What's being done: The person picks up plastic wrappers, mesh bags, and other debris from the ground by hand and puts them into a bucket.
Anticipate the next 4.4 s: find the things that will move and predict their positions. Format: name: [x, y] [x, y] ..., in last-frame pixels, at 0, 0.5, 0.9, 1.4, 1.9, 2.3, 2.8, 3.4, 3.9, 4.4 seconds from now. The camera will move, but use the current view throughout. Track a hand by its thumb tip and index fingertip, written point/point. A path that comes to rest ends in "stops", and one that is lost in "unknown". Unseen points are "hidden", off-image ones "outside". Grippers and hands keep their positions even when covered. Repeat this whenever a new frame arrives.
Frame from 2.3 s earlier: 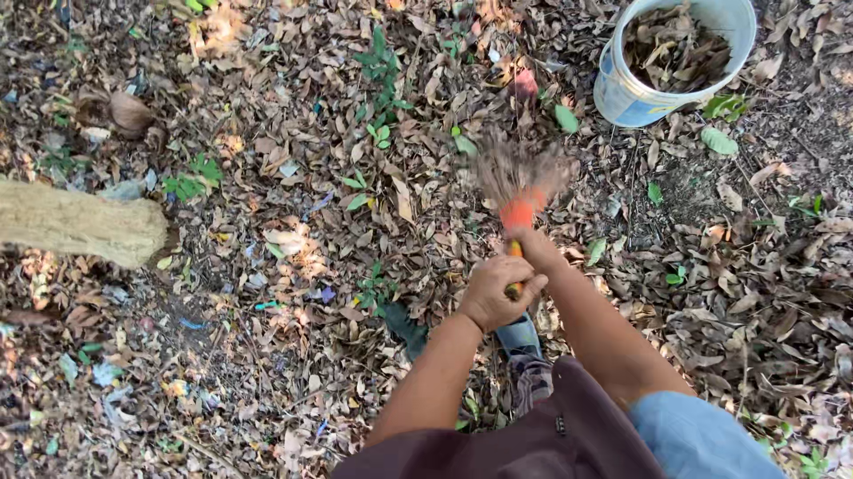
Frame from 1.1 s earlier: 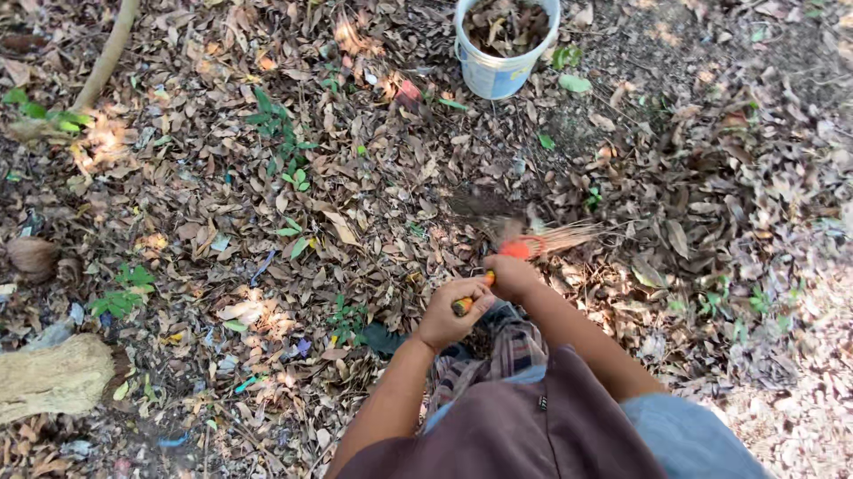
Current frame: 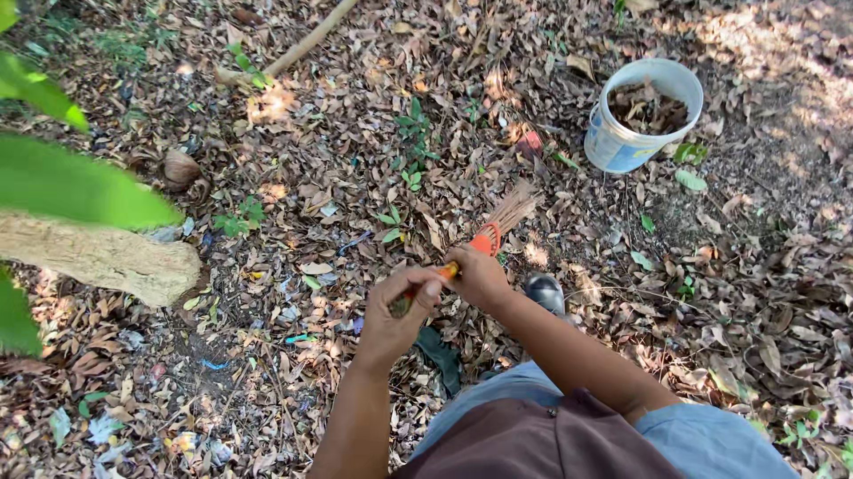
stick broom with orange collar: [482, 243] [540, 123] [591, 110] [601, 85] [602, 110] [607, 123] [585, 129] [684, 224] [669, 195] [708, 275]
left hand: [440, 287]/[445, 286] [576, 156]/[575, 151] [585, 97]/[587, 99] [605, 51]/[607, 51] [568, 65]/[574, 66] [590, 93]/[595, 93] [599, 107]/[600, 107] [624, 192]/[629, 197] [706, 212]/[720, 180] [756, 328]/[769, 314]
right hand: [448, 278]/[448, 263] [519, 161]/[517, 168] [536, 151]/[548, 156] [540, 129]/[549, 133] [538, 152]/[544, 148] [549, 166]/[556, 162] [538, 169]/[538, 166] [609, 248]/[615, 249] [596, 229]/[598, 226] [710, 342]/[709, 339]

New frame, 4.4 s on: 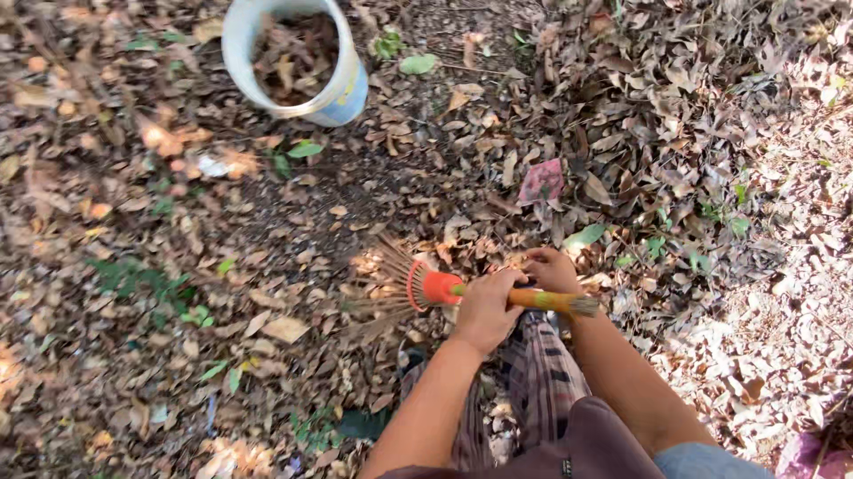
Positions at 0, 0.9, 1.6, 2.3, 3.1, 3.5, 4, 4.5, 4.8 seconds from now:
stick broom with orange collar: [443, 287] [512, 233] [542, 353] [837, 468] outside outside outside outside outside
large dark red plastic wrapper: [541, 182] [538, 183] [710, 261] outside outside outside outside hidden hidden
left hand: [519, 308]/[518, 282] [568, 240]/[562, 226] [623, 347]/[608, 322] outside outside outside outside outside outside
right hand: [526, 265]/[526, 257] [555, 209]/[553, 200] [753, 295]/[750, 290] outside outside outside outside outside outside

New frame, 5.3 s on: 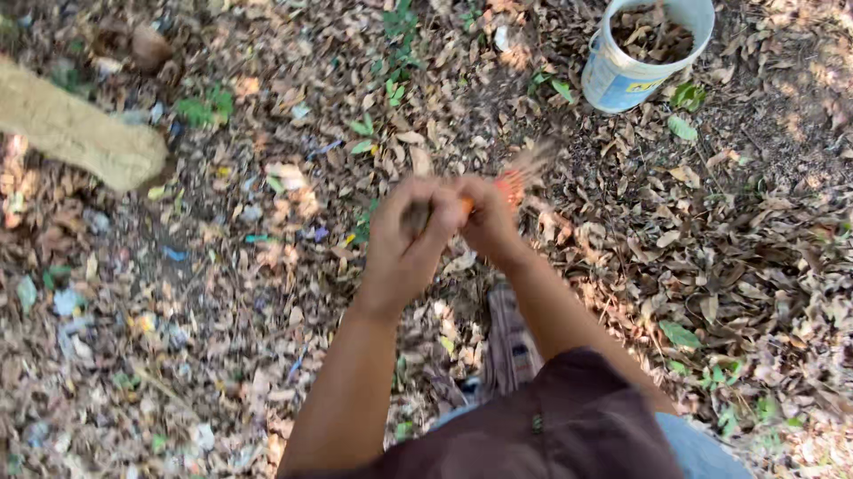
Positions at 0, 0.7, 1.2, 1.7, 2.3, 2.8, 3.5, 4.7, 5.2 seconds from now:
stick broom with orange collar: [504, 190] [527, 187] [506, 200] [406, 211] [413, 228] [353, 199] [375, 246] [525, 331] [610, 403]
left hand: [457, 211]/[454, 212] [516, 203]/[521, 201] [476, 224]/[480, 220] [380, 262]/[385, 255] [348, 273]/[353, 263] [363, 266]/[367, 258] [307, 282]/[317, 273] [457, 408]/[460, 399] [489, 464]/[497, 451]
right hand: [451, 212]/[451, 209] [478, 246]/[487, 234] [461, 246]/[464, 238] [389, 259]/[392, 250] [379, 268]/[384, 261] [349, 241]/[351, 240] [337, 288]/[350, 280] [465, 359]/[467, 356] [528, 419]/[533, 410]

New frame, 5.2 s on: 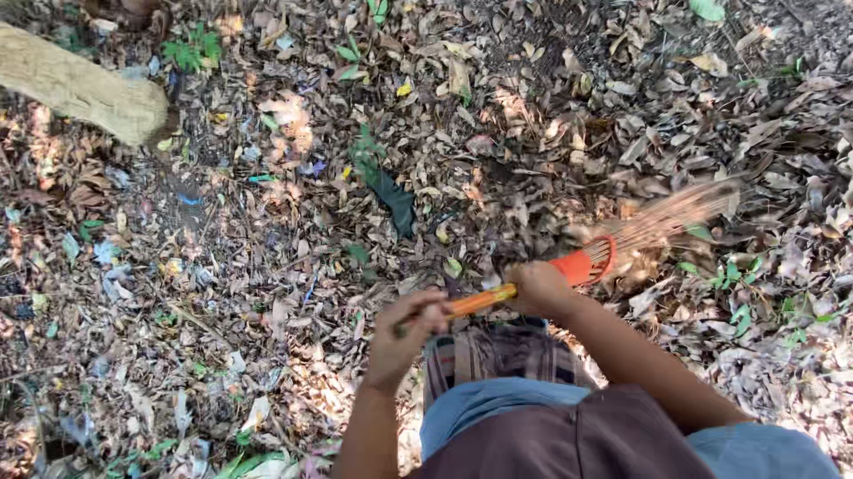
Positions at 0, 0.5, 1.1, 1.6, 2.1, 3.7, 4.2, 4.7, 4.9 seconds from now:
stick broom with orange collar: [572, 267] [539, 299] [502, 381] [502, 435] [598, 475] [439, 187] [554, 150] [658, 171] [614, 146]
left hand: [433, 316]/[442, 304] [478, 371]/[486, 367] [415, 461]/[423, 453] outside outside [388, 227]/[394, 213] [465, 188]/[471, 177] [594, 204]/[597, 194] [611, 201]/[615, 190]
right hand: [501, 303]/[507, 295] [489, 320]/[494, 314] [473, 375]/[473, 364] [465, 412]/[463, 402] [518, 432]/[518, 418] [402, 214]/[408, 219] [500, 193]/[511, 196] [565, 222]/[568, 216] [531, 202]/[542, 205]

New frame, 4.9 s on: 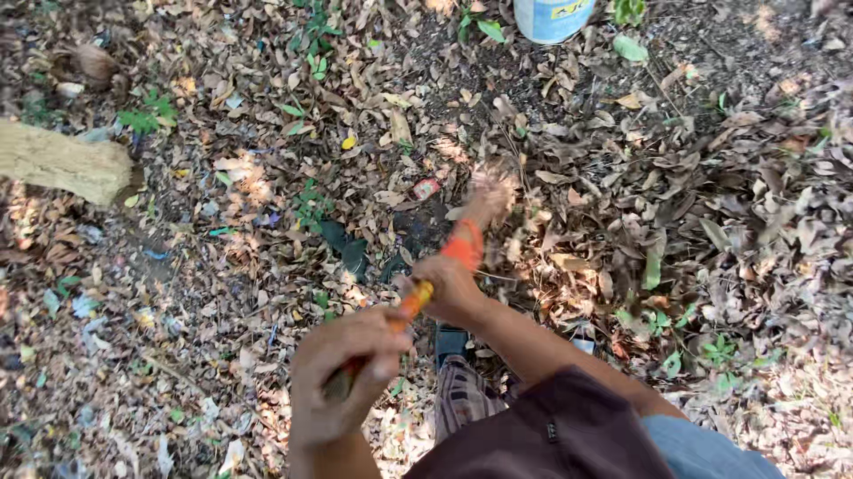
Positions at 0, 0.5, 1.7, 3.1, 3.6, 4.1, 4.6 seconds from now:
stick broom with orange collar: [460, 250] [530, 277] [379, 203] [403, 213] stops
small red and white sachet: [426, 188] [426, 188] [426, 188] [443, 175] [470, 174] [502, 175] [481, 215]
dirty brown mesh bag: hidden hidden hidden [504, 165] [487, 179] [493, 179] [476, 226]
left hand: [410, 338]/[417, 324] [484, 383]/[497, 364] [456, 237]/[462, 238] [440, 186]/[440, 183] [466, 188]/[461, 179] [494, 198]/[482, 191] [470, 214]/[471, 217]
right hand: [412, 284]/[422, 287] [457, 304]/[468, 297] [480, 188]/[480, 179] [505, 177]/[505, 173] [486, 169]/[487, 167] [499, 182]/[497, 175] [479, 217]/[480, 212]

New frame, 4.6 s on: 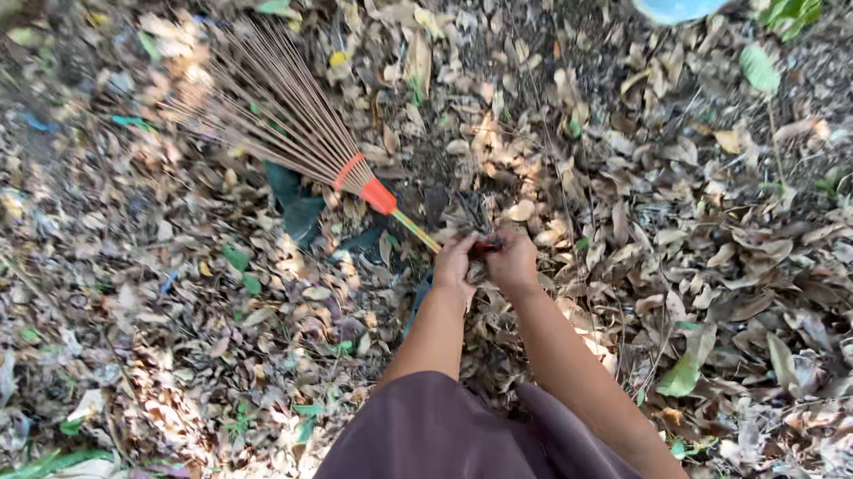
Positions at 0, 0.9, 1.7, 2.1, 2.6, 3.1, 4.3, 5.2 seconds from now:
small red and white sachet: [490, 245] [681, 478] outside hidden outside outside hidden hidden
dirty brown mesh bag: [476, 253] [616, 426] outside outside outside outside outside hidden
left hand: [473, 233]/[472, 234] [585, 396]/[585, 392] outside outside outside outside outside [374, 470]/[379, 446]
right hand: [487, 245]/[489, 239] [637, 430]/[633, 411] outside outside outside outside outside [450, 471]/[448, 457]

